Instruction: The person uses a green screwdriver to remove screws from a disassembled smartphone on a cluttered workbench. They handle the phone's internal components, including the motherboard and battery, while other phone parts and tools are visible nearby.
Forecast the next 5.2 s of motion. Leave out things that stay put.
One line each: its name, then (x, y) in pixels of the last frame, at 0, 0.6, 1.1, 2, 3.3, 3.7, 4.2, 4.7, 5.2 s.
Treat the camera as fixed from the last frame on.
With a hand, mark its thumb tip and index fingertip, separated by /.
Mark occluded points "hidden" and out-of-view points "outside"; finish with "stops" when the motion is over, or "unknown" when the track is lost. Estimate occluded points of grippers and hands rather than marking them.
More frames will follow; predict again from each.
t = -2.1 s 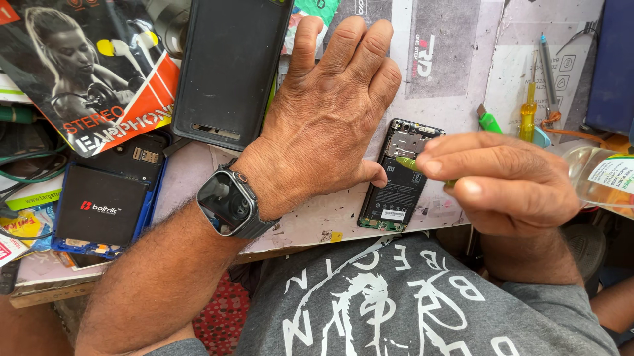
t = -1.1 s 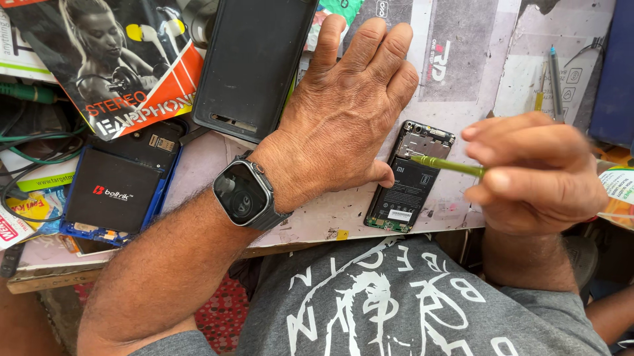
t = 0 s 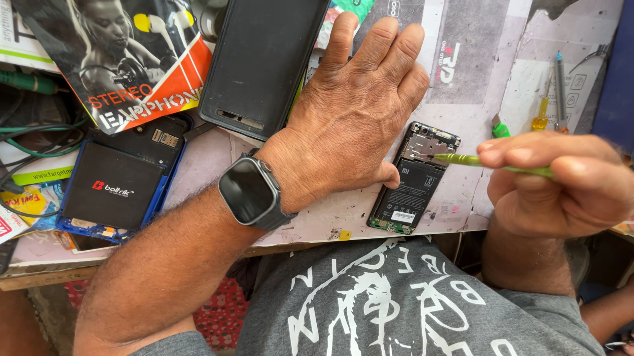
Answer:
green precision screwdriver: (485, 162) (514, 131) (535, 115) (493, 194) (439, 201) (439, 197) (456, 199) (436, 202) (433, 202)
left hand: (392, 179)/(413, 66) (423, 139)/(418, 139) (347, 136)/(348, 129) (403, 165)/(434, 117) (406, 160)/(454, 102) (409, 155)/(449, 109) stops
right hand: (538, 175)/(567, 151) (567, 139)/(601, 116) (597, 119)/(628, 97) (473, 191)/(527, 184) (427, 203)/(425, 197) (428, 206)/(428, 197) (430, 199)/(444, 190) (424, 203)/(421, 195) (420, 205)/(420, 194)

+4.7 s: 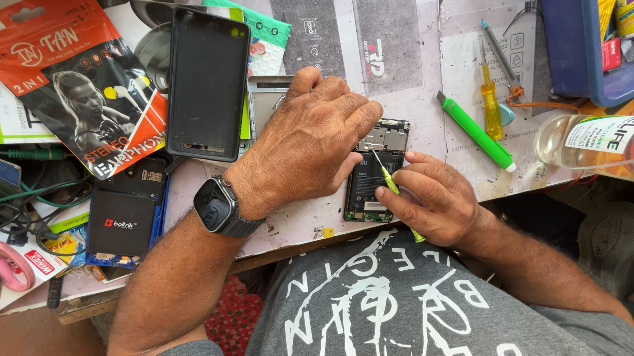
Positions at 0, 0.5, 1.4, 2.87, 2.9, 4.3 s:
green precision screwdriver: (396, 194) (394, 194) (391, 188) (440, 130) (439, 130) (471, 126)
left hand: (356, 156)/(377, 110) (358, 155)/(379, 111) (359, 155)/(379, 106) (370, 155)/(367, 122) (370, 155)/(367, 123) (369, 161)/(361, 128)
right hand: (389, 197)/(379, 189) (386, 199)/(378, 189) (384, 195)/(376, 186) (427, 146)/(477, 98) (426, 146)/(475, 98) (441, 142)/(517, 93)

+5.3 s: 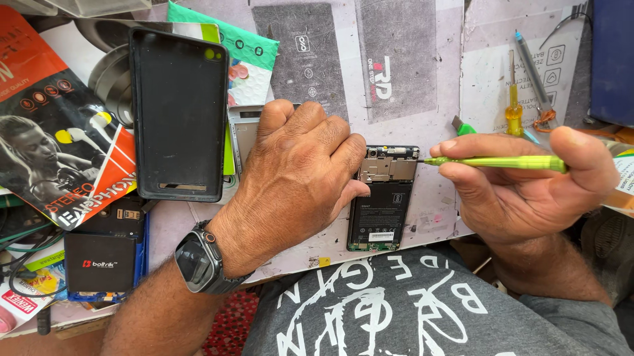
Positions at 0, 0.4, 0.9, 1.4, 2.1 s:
green precision screwdriver: (490, 162) (467, 163) (457, 165) (442, 209) (456, 220)
left hand: (365, 194)/(358, 153) (364, 193)/(362, 148) (364, 195)/(357, 154) (368, 191)/(364, 157) (366, 200)/(375, 163)
right hand: (449, 167)/(547, 136) (434, 167)/(507, 137) (429, 172)/(501, 135) (413, 208)/(472, 201) (459, 222)/(487, 229)

